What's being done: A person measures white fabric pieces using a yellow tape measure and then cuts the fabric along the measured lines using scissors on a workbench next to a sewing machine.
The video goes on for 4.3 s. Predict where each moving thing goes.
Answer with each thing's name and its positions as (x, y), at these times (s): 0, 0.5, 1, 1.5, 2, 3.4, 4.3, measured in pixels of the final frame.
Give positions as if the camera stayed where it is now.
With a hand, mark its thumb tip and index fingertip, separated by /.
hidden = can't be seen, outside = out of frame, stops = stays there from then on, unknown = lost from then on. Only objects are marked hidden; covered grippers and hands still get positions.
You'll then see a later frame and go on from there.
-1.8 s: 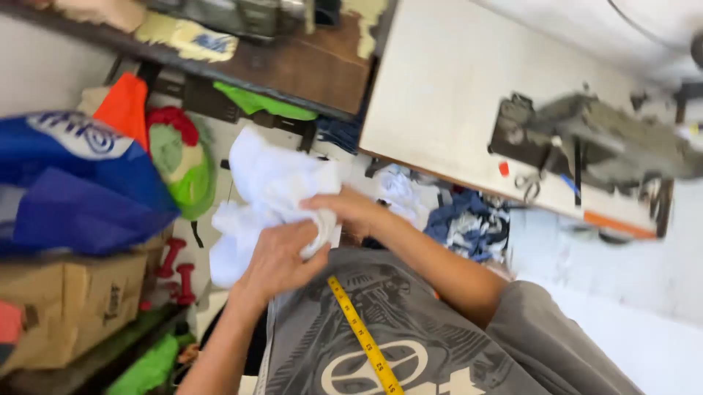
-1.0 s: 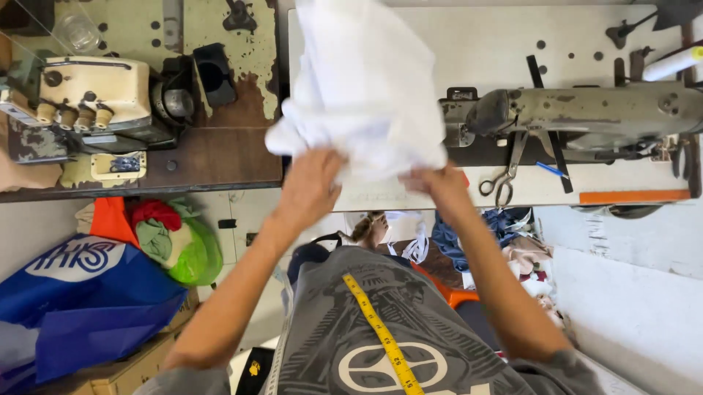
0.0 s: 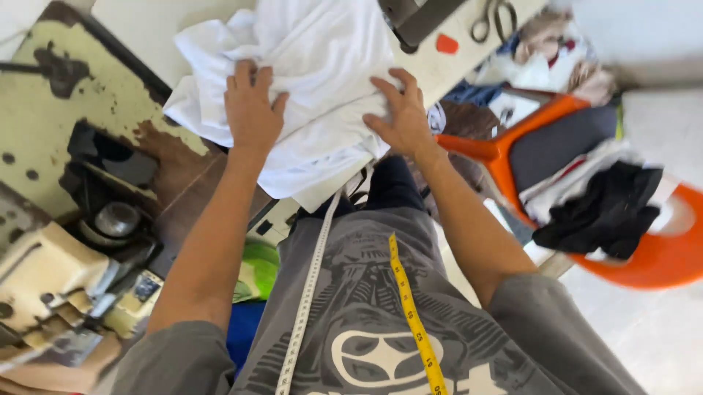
white polo shirt with gold crown logo: (308, 88) (321, 84) (322, 75) (348, 155) (334, 146) (264, 34) (295, 72)
left hand: (285, 95)/(270, 72) (284, 84)/(279, 76) (307, 136)/(306, 126) (322, 120)/(321, 74) (200, 54)/(190, 47) (389, 126)/(378, 122) (393, 153)/(389, 157)
right hand: (365, 119)/(372, 82) (371, 118)/(381, 80) (398, 141)/(396, 124) (422, 210)/(424, 196) (497, 190)/(493, 166) (385, 211)/(380, 208) (418, 190)/(411, 177)

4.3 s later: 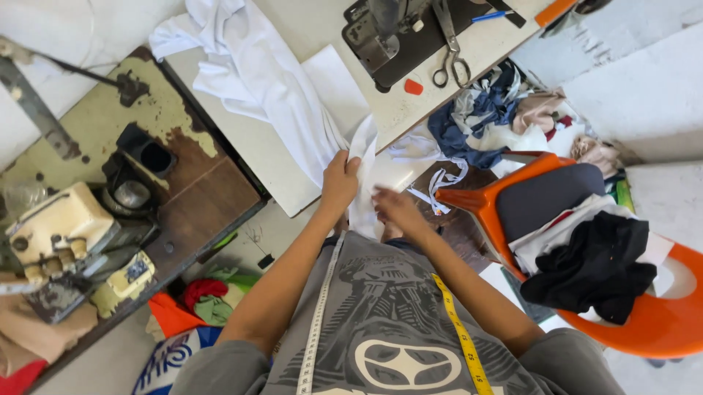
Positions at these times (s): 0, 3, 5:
white polo shirt with gold crown logo: (280, 88) (397, 382) (543, 217)
left hand: (354, 159)/(354, 166) (99, 274)/(91, 274) (574, 180)/(530, 165)
right hand: (376, 195)/(375, 188) outside unknown

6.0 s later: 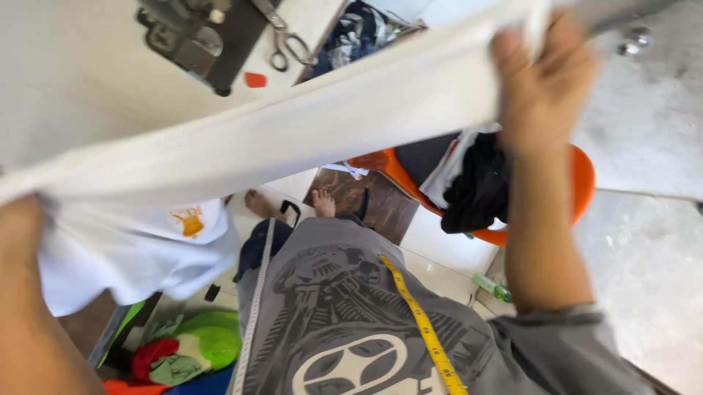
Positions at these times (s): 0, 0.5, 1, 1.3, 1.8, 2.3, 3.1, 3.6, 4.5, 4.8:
white polo shirt with gold crown logo: (242, 148) (131, 134) (102, 145) (68, 136) (113, 141) (88, 123) outside (94, 131) (84, 127) (79, 132)
left hand: (26, 184)/(25, 178) (140, 158)/(99, 143) (149, 181)/(115, 166) (105, 126)/(79, 126) (100, 110)/(74, 88) (150, 54)/(125, 28) (22, 101)/(16, 100) (25, 123)/(6, 117) (41, 106)/(2, 89) (78, 62)/(72, 53)

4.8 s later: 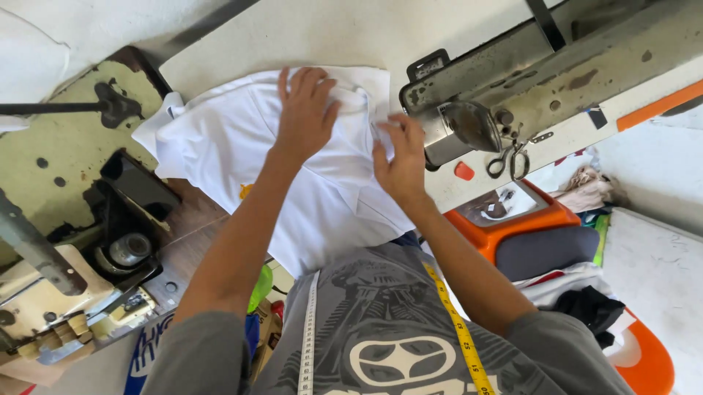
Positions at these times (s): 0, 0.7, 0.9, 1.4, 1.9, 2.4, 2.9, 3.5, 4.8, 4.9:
white polo shirt with gold crown logo: (302, 170) (300, 166) (298, 164) (303, 156) (319, 156) (335, 159) (339, 162) (339, 160) (313, 157) (307, 158)
left hand: (332, 100)/(331, 89) (322, 96)/(323, 97) (319, 89)/(322, 91) (316, 78)/(317, 80) (370, 77)/(366, 75) (401, 75)/(394, 69) (389, 60)/(386, 60) (391, 76)/(382, 77) (279, 102)/(267, 95) (263, 106)/(254, 103)
right hand: (379, 141)/(377, 124) (349, 125)/(346, 108) (346, 118)/(341, 94) (377, 77)/(376, 76) (375, 147)/(383, 143) (414, 149)/(420, 141) (402, 146)/(410, 151) (391, 154)/(399, 164) (365, 104)/(372, 76) (362, 105)/(370, 74)

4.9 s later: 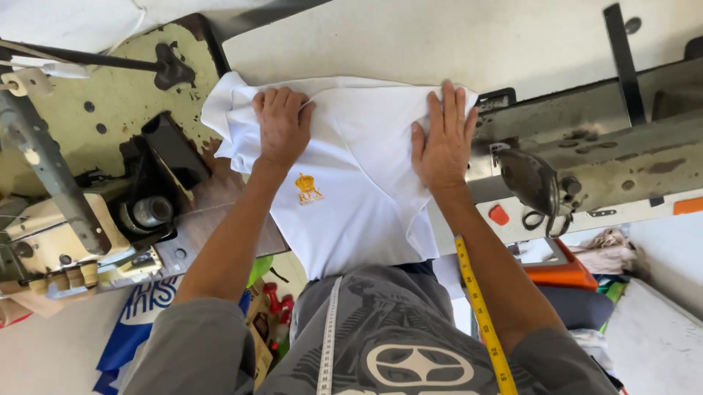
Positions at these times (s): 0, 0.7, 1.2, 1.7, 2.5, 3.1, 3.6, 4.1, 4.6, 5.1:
white polo shirt with gold crown logo: (346, 165) (346, 151) (348, 134) (362, 139) (356, 137) (355, 139) (367, 139) (351, 163) (354, 150) (360, 146)
left hand: (315, 103)/(306, 98) (299, 68)/(289, 64) (435, 159)/(424, 132) (436, 116)/(417, 123) (427, 109)/(410, 126) (425, 105)/(409, 127) (348, 133)/(344, 118) unknown
right hand: (414, 125)/(431, 95) (426, 113)/(458, 78) (416, 179)/(443, 161) (430, 201)/(441, 191) (422, 158)/(432, 166) (429, 166)/(421, 169) (419, 161)/(426, 164) (411, 100)/(412, 99) (430, 214)/(439, 204) (424, 240)/(425, 238)

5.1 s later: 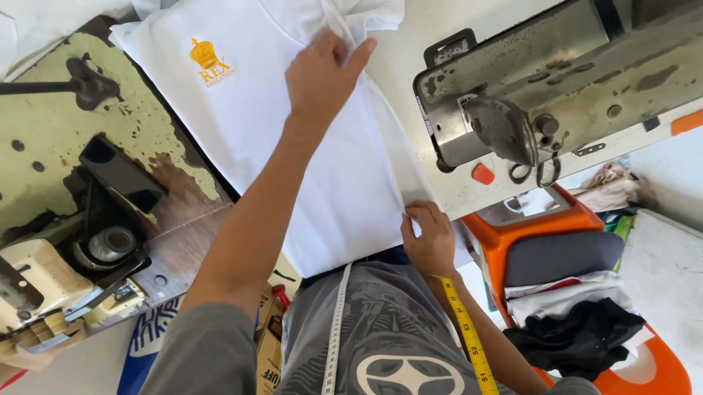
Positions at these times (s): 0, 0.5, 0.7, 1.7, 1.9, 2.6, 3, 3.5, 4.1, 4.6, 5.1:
white polo shirt with gold crown logo: (313, 126) (317, 122) (315, 127) (320, 141) (317, 154) (345, 223) (355, 248) (351, 222) (353, 211) (337, 175) (311, 161)
left hand: (360, 44)/(336, 68) (337, 24)/(336, 54) (335, 45)/(344, 35) (327, 104)/(313, 54) (322, 154)/(313, 119) (332, 284)/(326, 275) (326, 298)/(327, 290) (321, 289)/(324, 285) (319, 286)/(316, 286) (339, 299)/(336, 301) (295, 228)/(284, 215)
right hand: (407, 216)/(407, 214) (422, 218)/(427, 219) (433, 211)/(437, 212) (408, 180)/(418, 163) (409, 208)/(422, 189) (429, 229)/(432, 218) (440, 245)/(440, 231) (451, 233)/(454, 223) (448, 222)/(453, 218) (446, 257)/(455, 249) (380, 201)/(374, 184)

